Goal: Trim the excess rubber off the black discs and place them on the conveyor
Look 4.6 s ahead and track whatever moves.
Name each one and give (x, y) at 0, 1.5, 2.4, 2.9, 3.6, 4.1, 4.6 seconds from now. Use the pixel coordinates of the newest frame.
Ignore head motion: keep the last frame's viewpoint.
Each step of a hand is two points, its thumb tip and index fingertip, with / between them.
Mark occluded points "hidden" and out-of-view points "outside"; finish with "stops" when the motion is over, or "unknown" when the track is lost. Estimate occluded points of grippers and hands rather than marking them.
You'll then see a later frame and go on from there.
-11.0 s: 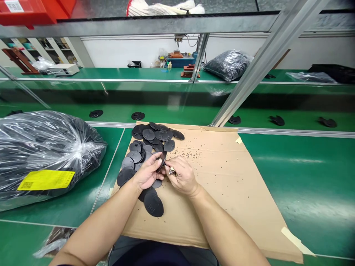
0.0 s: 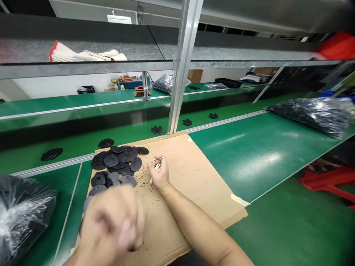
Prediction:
small metal cutters: (158, 163) hidden (136, 181) (137, 181) stops
bunch of black rubber discs: (156, 130) (127, 153) (116, 181) stops

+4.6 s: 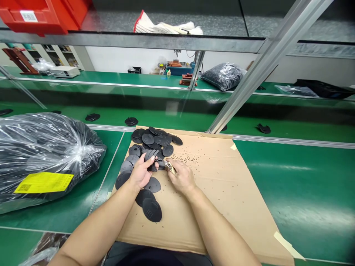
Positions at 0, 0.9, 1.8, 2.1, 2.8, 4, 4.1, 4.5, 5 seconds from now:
small metal cutters: (170, 167) (170, 168) (170, 168) (178, 164) (178, 164) (173, 167) (169, 168) (163, 172) (162, 173)
bunch of black rubber discs: (153, 158) (153, 159) (152, 159) (154, 161) (155, 162) (153, 158) (153, 158) (154, 165) (156, 167)
right hand: (171, 170)/(165, 160) (171, 170)/(166, 160) (168, 171)/(162, 163) (169, 165)/(169, 162) (169, 166)/(169, 164) (168, 168)/(167, 162) (167, 170)/(165, 164) (162, 174)/(162, 167) (164, 176)/(162, 167)

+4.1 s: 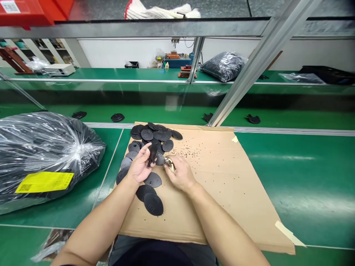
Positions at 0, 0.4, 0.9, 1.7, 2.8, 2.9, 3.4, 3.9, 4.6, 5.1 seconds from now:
small metal cutters: (170, 163) (164, 168) (162, 168) (171, 162) (149, 187) (148, 187) (184, 169) (179, 160) stops
bunch of black rubber discs: (153, 154) (155, 160) (156, 162) (147, 158) (149, 146) (150, 147) (155, 157) (155, 156) (161, 160) (162, 161)
black rubber disc: (153, 180) (153, 180) (153, 180) (153, 180) (149, 177) (149, 177) (171, 163) (165, 159) (167, 160) (167, 161)
left hand: (151, 150)/(151, 144) (157, 152)/(158, 151) (158, 153)/(159, 152) (153, 156)/(157, 152) (150, 149)/(147, 147) (152, 150)/(148, 148) (160, 154)/(160, 155) (163, 160)/(160, 153) (164, 161)/(163, 157) (166, 162)/(164, 156)
right hand: (167, 165)/(166, 159) (163, 169)/(162, 163) (165, 171)/(162, 162) (170, 164)/(166, 159) (151, 186)/(146, 182) (151, 186)/(147, 183) (176, 164)/(175, 160) (171, 160)/(170, 158) (167, 161)/(167, 160) (167, 162)/(170, 163)

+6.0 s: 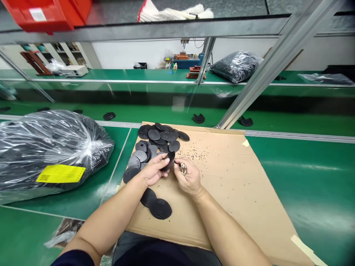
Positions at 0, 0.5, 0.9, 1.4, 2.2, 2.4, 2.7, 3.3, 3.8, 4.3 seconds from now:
small metal cutters: (184, 168) (188, 161) (190, 158) (190, 158) (199, 158) (206, 157) (201, 156) (197, 156) (191, 156) (175, 163)
bunch of black rubber discs: (168, 160) (145, 113) (142, 118) stops
bunch of black rubber discs: (198, 118) (198, 118) (198, 118) (198, 118) (198, 118) (198, 118) (198, 117) (192, 117) (164, 158) (158, 160)
black rubber disc: hidden (167, 159) (167, 159) (169, 161) (188, 154) (196, 154) (193, 154) (190, 160) (187, 157) (188, 156)
left hand: (170, 160)/(171, 157) (149, 117)/(146, 111) (157, 135)/(156, 131) (175, 162)/(172, 158) (191, 155)/(187, 152) (191, 133)/(188, 134) (194, 120)/(187, 115) (187, 118)/(184, 116) (158, 148)/(157, 145) (157, 150)/(158, 150)
right hand: (175, 165)/(173, 162) (183, 158)/(182, 154) (184, 157)/(184, 153) (185, 157)/(184, 153) (192, 154)/(190, 152) (200, 152)/(199, 151) (197, 154)/(196, 152) (192, 155)/(194, 150) (184, 159)/(192, 143) (173, 166)/(171, 153)

